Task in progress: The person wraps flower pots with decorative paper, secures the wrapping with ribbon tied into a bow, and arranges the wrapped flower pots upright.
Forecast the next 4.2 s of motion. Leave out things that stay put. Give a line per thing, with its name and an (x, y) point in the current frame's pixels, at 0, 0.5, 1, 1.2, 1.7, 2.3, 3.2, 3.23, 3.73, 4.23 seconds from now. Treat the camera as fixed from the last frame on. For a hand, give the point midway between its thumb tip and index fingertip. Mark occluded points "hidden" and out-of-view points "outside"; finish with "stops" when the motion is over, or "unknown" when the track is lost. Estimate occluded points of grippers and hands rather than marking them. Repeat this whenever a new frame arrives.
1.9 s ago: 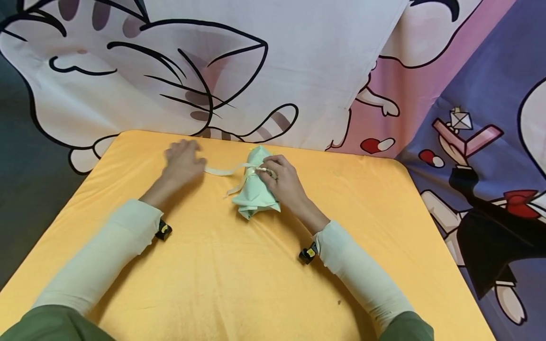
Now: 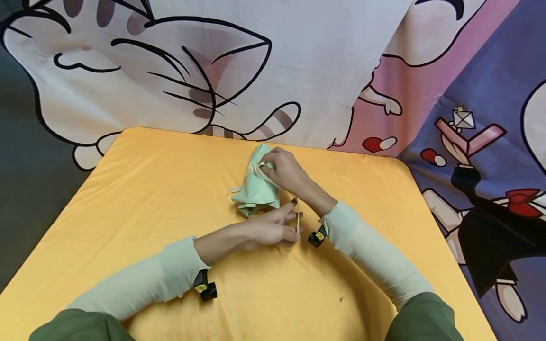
cream satin ribbon: (259, 173) (288, 221) (289, 215) (289, 214) (290, 214) (289, 213) (290, 213) (289, 213) (292, 188) (293, 187)
left hand: (296, 218) (267, 171) (254, 165) (255, 166) (259, 164) (260, 168) stops
right hand: (258, 166) (258, 166) (256, 168) (257, 168) (257, 169) (264, 167) (265, 164) (266, 165) (305, 204) (316, 171)

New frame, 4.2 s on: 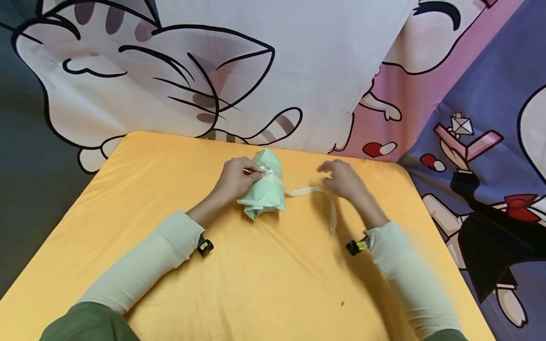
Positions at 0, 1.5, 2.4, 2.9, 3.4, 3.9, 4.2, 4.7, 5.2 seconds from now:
cream satin ribbon: (294, 190) (266, 173) (264, 176) (263, 175) (266, 173) stops
right hand: (318, 175) (270, 171) (267, 168) (264, 170) (266, 164) (274, 166) (275, 164) (282, 169) (285, 176)

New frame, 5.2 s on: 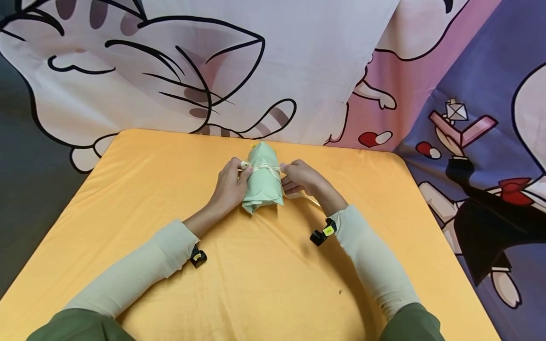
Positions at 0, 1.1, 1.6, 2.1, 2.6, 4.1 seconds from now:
flower pot wrapped in mint green paper: (263, 179) (261, 180) (261, 179) (261, 179) (261, 178) (257, 157)
left hand: (247, 168) (236, 164) (238, 165) (253, 173) (253, 172) (247, 153)
right hand: (280, 169) (286, 169) (286, 172) (270, 173) (265, 178) (265, 153)

